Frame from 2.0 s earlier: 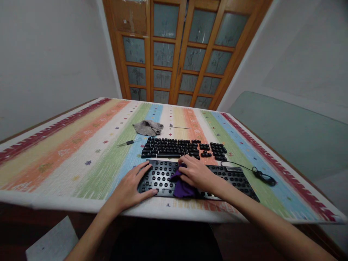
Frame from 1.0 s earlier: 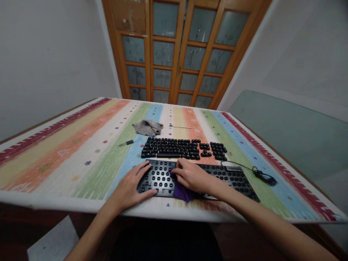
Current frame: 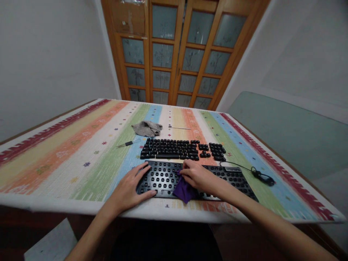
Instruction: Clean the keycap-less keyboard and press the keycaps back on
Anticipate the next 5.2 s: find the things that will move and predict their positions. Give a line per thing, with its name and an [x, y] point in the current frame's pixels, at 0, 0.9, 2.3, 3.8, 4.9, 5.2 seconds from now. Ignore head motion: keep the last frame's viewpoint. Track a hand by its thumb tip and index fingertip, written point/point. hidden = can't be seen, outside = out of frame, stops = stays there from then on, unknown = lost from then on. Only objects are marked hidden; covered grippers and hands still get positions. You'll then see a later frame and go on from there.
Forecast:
purple cleaning cloth: [184, 190] [200, 188] [191, 174] [200, 168] [198, 173] [195, 173]
right hand: [183, 176]/[180, 178] [202, 175]/[200, 178] [195, 181]/[192, 183] [205, 173]/[200, 173] [203, 185]/[199, 188] [202, 187]/[203, 192]

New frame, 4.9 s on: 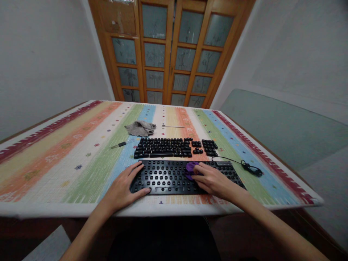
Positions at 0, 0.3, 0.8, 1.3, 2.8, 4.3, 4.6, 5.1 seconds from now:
purple cleaning cloth: [191, 169] [188, 169] [187, 171] [188, 169] [207, 169] [199, 170] stops
left hand: [147, 188]/[144, 166] [147, 188]/[144, 164] [147, 189]/[140, 160] stops
right hand: [196, 181]/[192, 183] [195, 182]/[195, 187] [193, 181]/[191, 184] [188, 182]/[185, 184] [211, 180]/[208, 183] [202, 181]/[198, 183] [199, 187]/[195, 189] [199, 180]/[195, 182]

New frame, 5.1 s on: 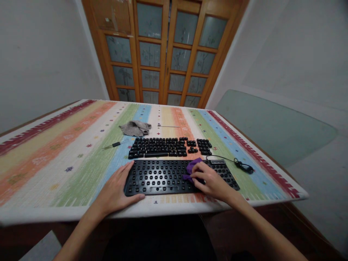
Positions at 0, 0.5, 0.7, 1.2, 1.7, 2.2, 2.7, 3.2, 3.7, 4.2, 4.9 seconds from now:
purple cleaning cloth: [192, 169] [195, 170] [201, 168] [199, 170] [205, 164] [184, 168] [183, 169] [153, 174] [161, 174] [153, 178] [140, 183]
right hand: [194, 179]/[190, 180] [198, 185]/[191, 186] [208, 174]/[202, 173] [202, 187]/[197, 188] [212, 167]/[209, 169] [183, 181]/[172, 173] [192, 172]/[176, 171] [143, 195]/[131, 190] [167, 193]/[156, 190] [159, 184]/[149, 186] [146, 188]/[141, 183]

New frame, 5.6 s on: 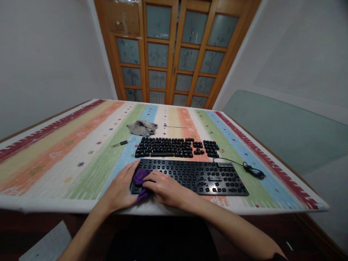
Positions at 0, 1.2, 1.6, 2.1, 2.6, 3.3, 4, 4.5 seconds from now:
purple cleaning cloth: [141, 181] [159, 185] [199, 183] [182, 171] [209, 163] [218, 163] [231, 174] [222, 170]
right hand: [152, 190]/[142, 188] [164, 188]/[162, 191] [213, 185]/[201, 191] [194, 177]/[180, 177] [217, 162]/[205, 161] [229, 167]/[217, 167] [240, 173]/[227, 172] [230, 177]/[216, 174]

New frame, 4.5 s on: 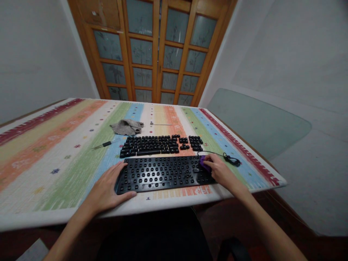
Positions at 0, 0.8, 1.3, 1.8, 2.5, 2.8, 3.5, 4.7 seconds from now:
purple cleaning cloth: [205, 162] [197, 163] [207, 158] [199, 163] [197, 162] [195, 162] [200, 163] [200, 163]
right hand: [212, 167]/[200, 167] [206, 167]/[193, 166] [211, 159]/[203, 156] [205, 167]/[197, 167] [203, 167]/[195, 166] [203, 166]/[196, 166] [203, 165]/[198, 165] [208, 164]/[200, 170]

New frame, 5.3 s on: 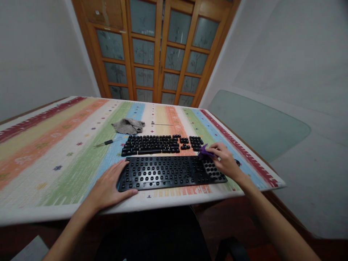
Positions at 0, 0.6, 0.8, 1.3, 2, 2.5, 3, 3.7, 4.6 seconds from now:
purple cleaning cloth: [206, 153] [193, 162] [194, 159] [194, 160] [185, 159] [184, 160] [215, 147] [201, 168] [194, 166]
right hand: [212, 154]/[204, 153] [204, 166]/[195, 168] [205, 166]/[195, 166] [202, 164]/[196, 167] [195, 165]/[186, 165] [193, 166]/[183, 168] [222, 144]/[217, 142] [206, 166]/[198, 167] [199, 167]/[192, 168]

